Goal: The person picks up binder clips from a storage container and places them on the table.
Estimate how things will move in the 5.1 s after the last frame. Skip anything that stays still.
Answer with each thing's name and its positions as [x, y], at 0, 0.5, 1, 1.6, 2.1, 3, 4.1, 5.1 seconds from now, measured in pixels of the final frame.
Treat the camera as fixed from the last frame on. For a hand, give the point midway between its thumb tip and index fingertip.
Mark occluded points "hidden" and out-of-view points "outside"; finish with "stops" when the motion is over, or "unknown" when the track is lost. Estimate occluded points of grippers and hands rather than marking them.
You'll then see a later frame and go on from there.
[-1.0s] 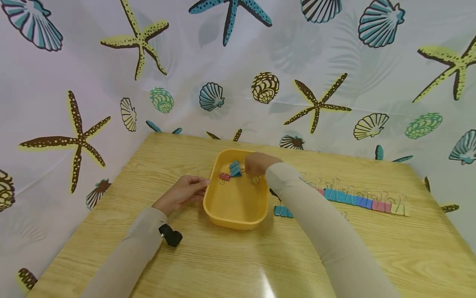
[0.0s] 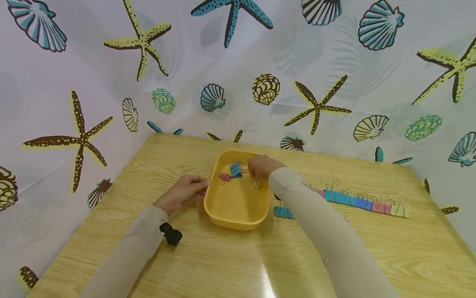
yellow binder clip: [257, 185] [248, 187] [239, 181] [264, 180] [310, 193] [362, 228] [357, 226] [356, 225]
right hand: [255, 180] [245, 180] [239, 177] [268, 174] [314, 186] [355, 215] [351, 213] [304, 178]

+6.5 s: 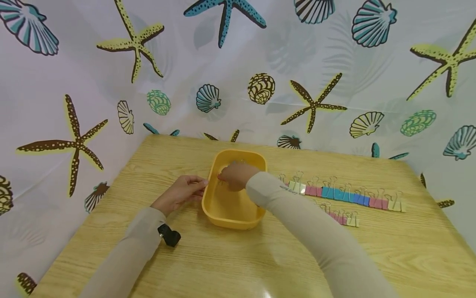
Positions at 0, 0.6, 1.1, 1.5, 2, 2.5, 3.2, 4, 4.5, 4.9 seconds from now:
pink binder clip: hidden hidden hidden hidden [232, 187] [254, 178] [353, 195] [368, 224] [367, 229] [367, 230]
right hand: [226, 182] [225, 182] [228, 186] [228, 183] [232, 181] [254, 172] [349, 187] [357, 212] [354, 208] [359, 216]

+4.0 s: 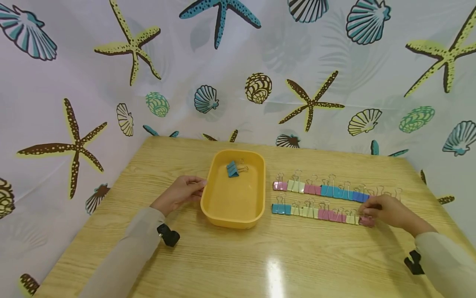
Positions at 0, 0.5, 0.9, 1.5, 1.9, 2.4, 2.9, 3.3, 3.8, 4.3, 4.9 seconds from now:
bunch of blue binder clips: [232, 170] [232, 170] [232, 170] [232, 170] [232, 170] [232, 170] [232, 170] [232, 170] [231, 169] [228, 174] [224, 181]
right hand: [356, 209] [353, 206] [357, 214] [355, 211] [354, 210] [345, 196] [281, 164] [250, 152] [241, 160] [235, 163] [233, 167]

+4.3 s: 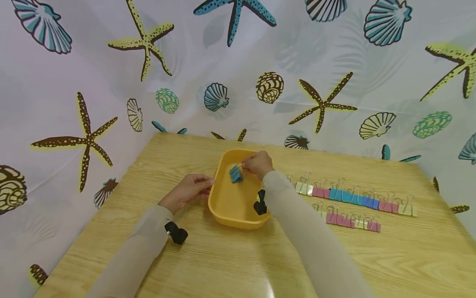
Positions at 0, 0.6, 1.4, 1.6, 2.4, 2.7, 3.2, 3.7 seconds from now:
bunch of blue binder clips: [236, 174] [232, 180] [248, 181] [266, 182] [375, 214] [400, 227] [394, 228] [394, 228]
right hand: [243, 163] [241, 167] [256, 164] [274, 165] [377, 193] [395, 203] [387, 205] [385, 205]

